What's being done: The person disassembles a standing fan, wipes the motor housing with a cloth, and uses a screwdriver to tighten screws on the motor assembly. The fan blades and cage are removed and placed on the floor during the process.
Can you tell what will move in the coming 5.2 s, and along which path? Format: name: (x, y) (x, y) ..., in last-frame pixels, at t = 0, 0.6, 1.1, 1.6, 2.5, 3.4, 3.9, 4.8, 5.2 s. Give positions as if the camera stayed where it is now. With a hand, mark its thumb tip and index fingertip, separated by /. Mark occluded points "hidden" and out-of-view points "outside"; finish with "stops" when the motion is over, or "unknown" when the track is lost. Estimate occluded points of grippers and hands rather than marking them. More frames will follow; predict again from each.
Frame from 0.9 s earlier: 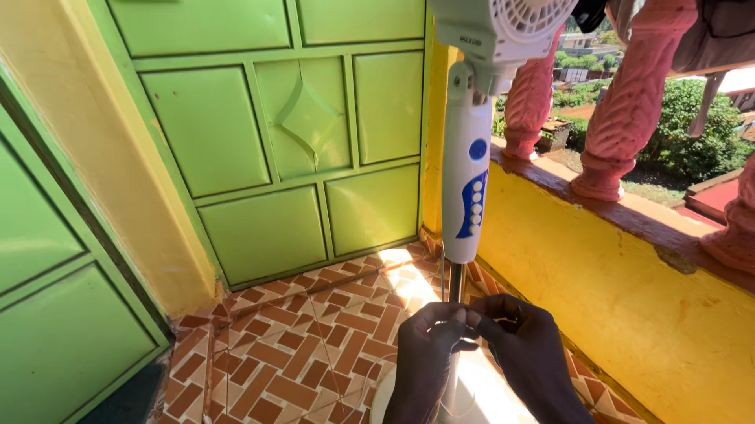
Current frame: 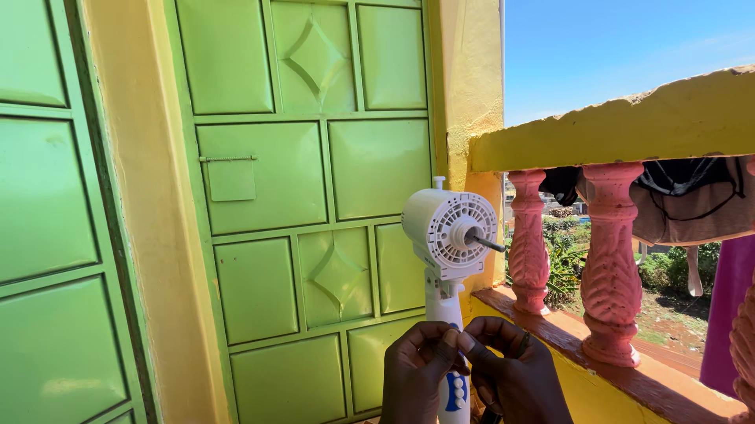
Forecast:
small metal screw: (458, 333) (458, 280) (462, 271) (452, 264) (451, 245) (447, 238) stops
left hand: (454, 337)/(456, 335) (453, 274)/(464, 292) (454, 270)/(465, 285) (442, 259)/(450, 273) (445, 245)/(449, 252) (444, 232)/(432, 221) (438, 250)/(420, 225) (443, 255)/(423, 227) (441, 257)/(422, 227)
right hand: (465, 337)/(468, 340) (465, 290)/(470, 280) (473, 299)/(475, 267) (466, 293)/(460, 260) (455, 262)/(461, 245) (455, 252)/(458, 247) (453, 278)/(443, 236) (459, 288)/(449, 234) (456, 282)/(447, 236)

